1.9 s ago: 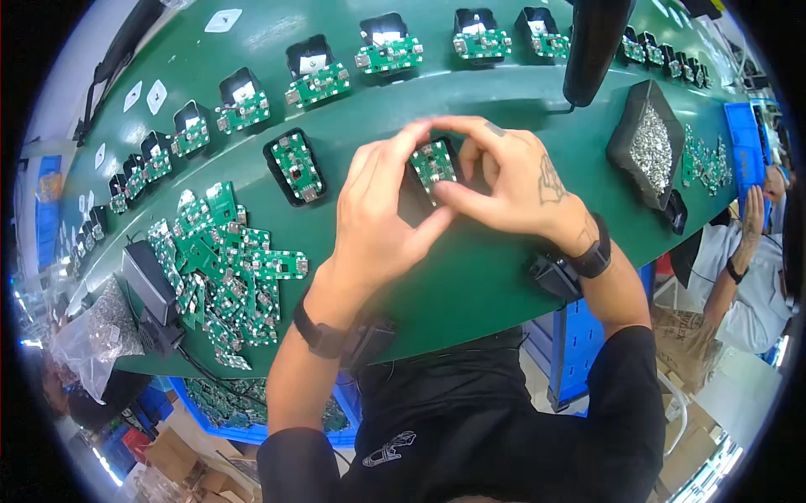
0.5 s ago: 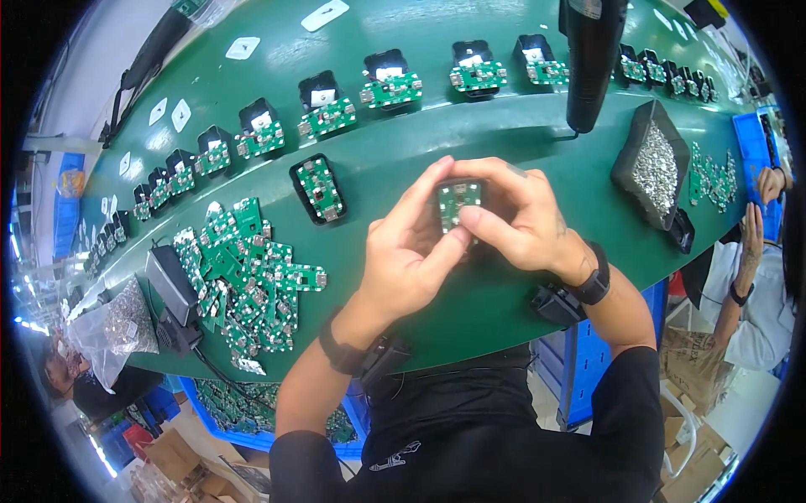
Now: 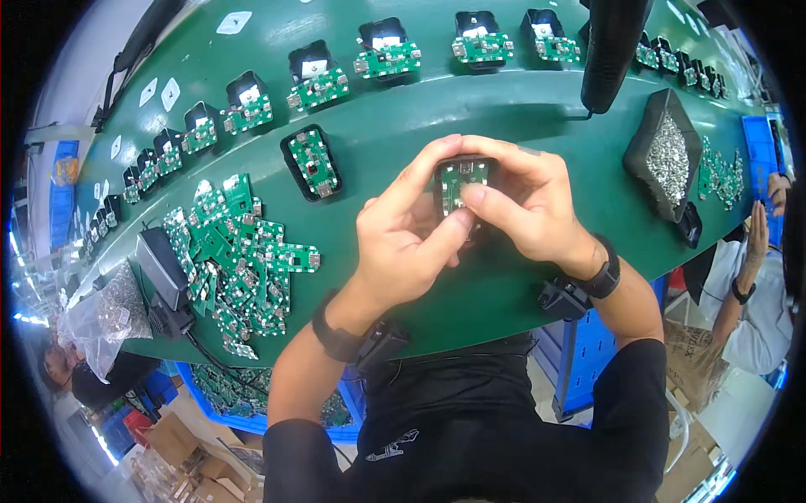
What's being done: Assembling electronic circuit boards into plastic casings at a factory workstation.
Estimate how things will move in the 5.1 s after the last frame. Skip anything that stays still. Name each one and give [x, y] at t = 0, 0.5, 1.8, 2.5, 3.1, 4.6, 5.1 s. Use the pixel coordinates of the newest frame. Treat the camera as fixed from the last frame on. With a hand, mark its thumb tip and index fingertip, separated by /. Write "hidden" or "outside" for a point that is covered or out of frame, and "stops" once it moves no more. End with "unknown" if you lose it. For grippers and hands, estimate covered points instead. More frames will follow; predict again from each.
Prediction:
black casing with fitted green circuit board: [465, 191] [468, 179] [472, 169] [372, 174] [368, 158] [356, 138] [356, 138]
black plastic casing with silver plate: hidden hidden hidden hidden hidden [419, 41] [478, 153]
green circuit board: hidden hidden hidden hidden hidden [425, 55] [484, 171]
left hand: [460, 210]/[447, 132] [459, 222]/[441, 125] [480, 220]/[439, 125] [381, 198]/[351, 134] [370, 186]/[349, 102] [421, 78]/[422, 19] [479, 191]/[492, 104]
right hand: [462, 191]/[444, 142] [464, 166]/[450, 137] [468, 185]/[460, 117] [444, 193]/[441, 112] [445, 198]/[427, 129] [476, 161]/[475, 147] [515, 103]/[520, 86]

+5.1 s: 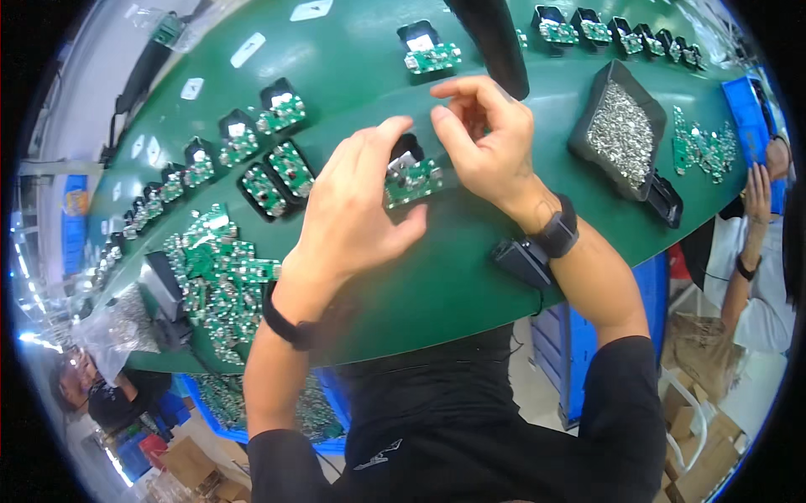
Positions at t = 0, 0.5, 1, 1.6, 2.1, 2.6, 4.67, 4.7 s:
black plastic casing with silver plate: [405, 166] [423, 180] [410, 177] [403, 164] [397, 157] [391, 163] [384, 152] [385, 151]
green circuit board: [413, 182] [431, 200] [421, 202] [413, 195] [415, 188] [411, 192] [404, 177] [405, 178]
left hand: [417, 202]/[407, 119] [432, 217]/[418, 144] [430, 226]/[388, 147] [428, 214]/[405, 164] [428, 210]/[403, 160] [437, 221]/[393, 165] [418, 193]/[396, 154] [418, 193]/[394, 153]
right hand: [436, 113]/[438, 97] [461, 128]/[459, 118] [454, 167]/[442, 144] [446, 176]/[427, 161] [438, 162]/[432, 141] [435, 169]/[437, 151] [428, 175]/[426, 163] [428, 175]/[427, 163]

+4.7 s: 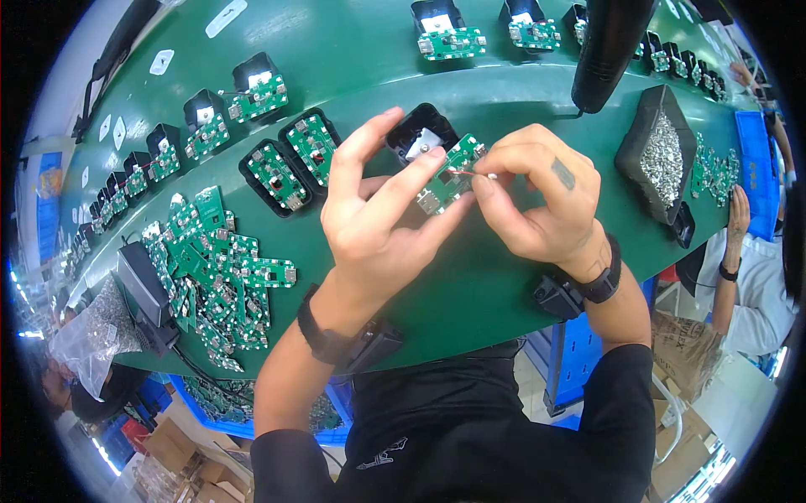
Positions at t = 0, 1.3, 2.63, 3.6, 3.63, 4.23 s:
black plastic casing with silver plate: [423, 138] [419, 151] [427, 144] [430, 143] [430, 143] [438, 145]
green circuit board: [450, 175] [455, 180] [457, 179] [459, 176] [459, 176] [468, 170]
right hand: [478, 175]/[485, 164] [477, 185]/[484, 178] [485, 194]/[496, 158] [479, 190]/[481, 185] [479, 190]/[481, 186] [477, 192]/[475, 179]

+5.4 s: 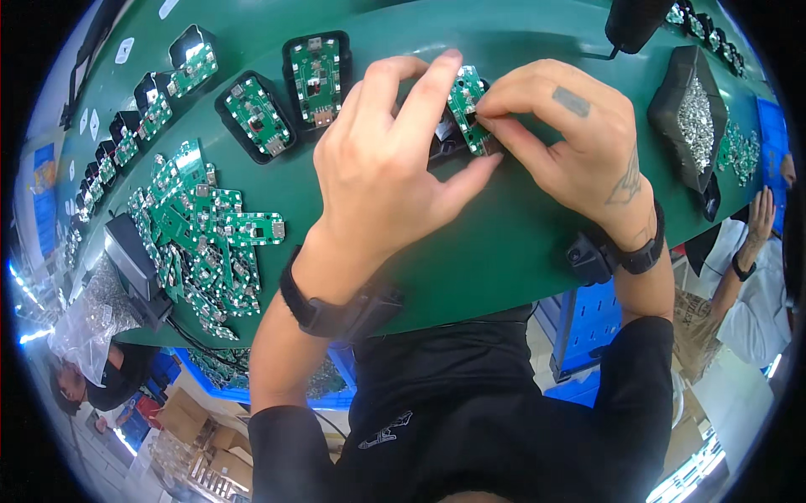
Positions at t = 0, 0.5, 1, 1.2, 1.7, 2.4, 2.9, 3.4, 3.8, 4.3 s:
black plastic casing with silver plate: [443, 136] [445, 144] [448, 144] [449, 144] [449, 143] [447, 143] [445, 141] [449, 145] [455, 147] [462, 150]
right hand: [493, 117]/[490, 104] [492, 122]/[483, 106] [480, 115]/[484, 94] [484, 114]/[487, 91] [485, 114]/[480, 98] [478, 121]/[478, 104] [485, 100]/[478, 89] [487, 110]/[487, 98] [491, 107]/[491, 98] [504, 112]/[499, 102]

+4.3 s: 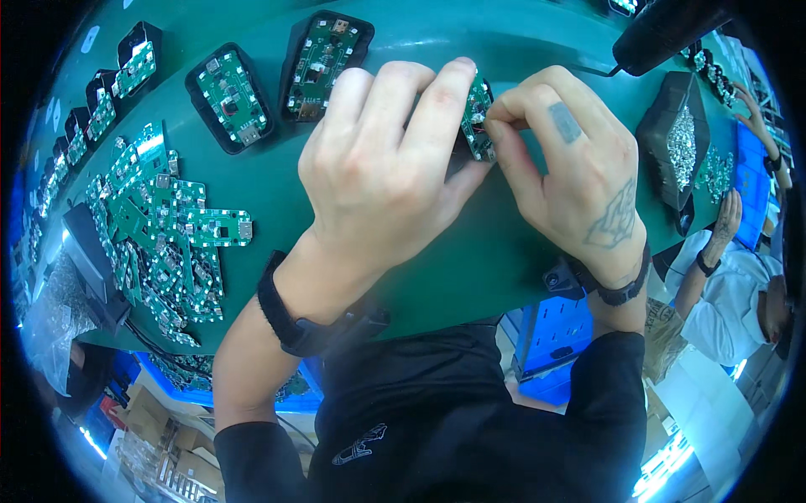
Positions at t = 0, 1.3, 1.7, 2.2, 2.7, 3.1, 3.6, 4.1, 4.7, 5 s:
black plastic casing with silver plate: [457, 153] hidden hidden hidden [455, 141] [448, 143] [450, 144] [448, 145] [449, 145] [435, 142]
left hand: [450, 147]/[466, 67] [486, 159]/[477, 82] [484, 162]/[478, 83] [482, 164]/[474, 86] [476, 151]/[469, 75] [469, 151]/[469, 72] [470, 154]/[471, 76] [473, 164]/[473, 75] [463, 172]/[470, 74] [434, 184]/[454, 35]
right hand: [507, 118]/[508, 109] [504, 123]/[499, 110] [499, 123]/[499, 117] [494, 138]/[497, 136] [502, 137]/[500, 116] [498, 136]/[498, 123] [491, 154]/[490, 136] [490, 170]/[486, 137] [487, 170]/[484, 90] [478, 184]/[472, 70]

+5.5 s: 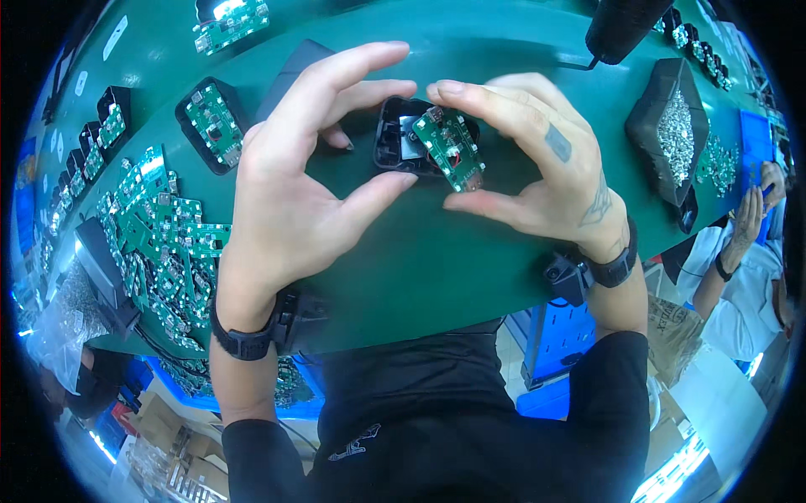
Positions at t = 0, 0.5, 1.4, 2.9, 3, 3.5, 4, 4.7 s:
black casing with fitted green circuit board: [295, 75] [295, 75] [295, 75] [295, 75] [295, 75] [295, 75] [295, 75] [315, 91]
black plastic casing with silver plate: [422, 136] [425, 151] [429, 157] [442, 145] [436, 144] [443, 148] [447, 159] [464, 109]
green circuit board: [448, 148] [450, 160] [437, 166] [442, 146] [436, 145] [442, 149] [447, 162] [454, 117]
left hand: [397, 179]/[387, 49] [405, 191]/[411, 62] [413, 185]/[422, 66] [425, 150]/[420, 104] [422, 144]/[417, 104] [424, 141]/[418, 104] [430, 150]/[427, 112] [315, 134]/[346, 40]
right hand: [457, 194]/[443, 95] [467, 207]/[447, 144] [472, 210]/[425, 163] [450, 167]/[447, 88] [444, 166]/[442, 88] [453, 162]/[441, 82] [456, 166]/[438, 86] [473, 129]/[469, 66]

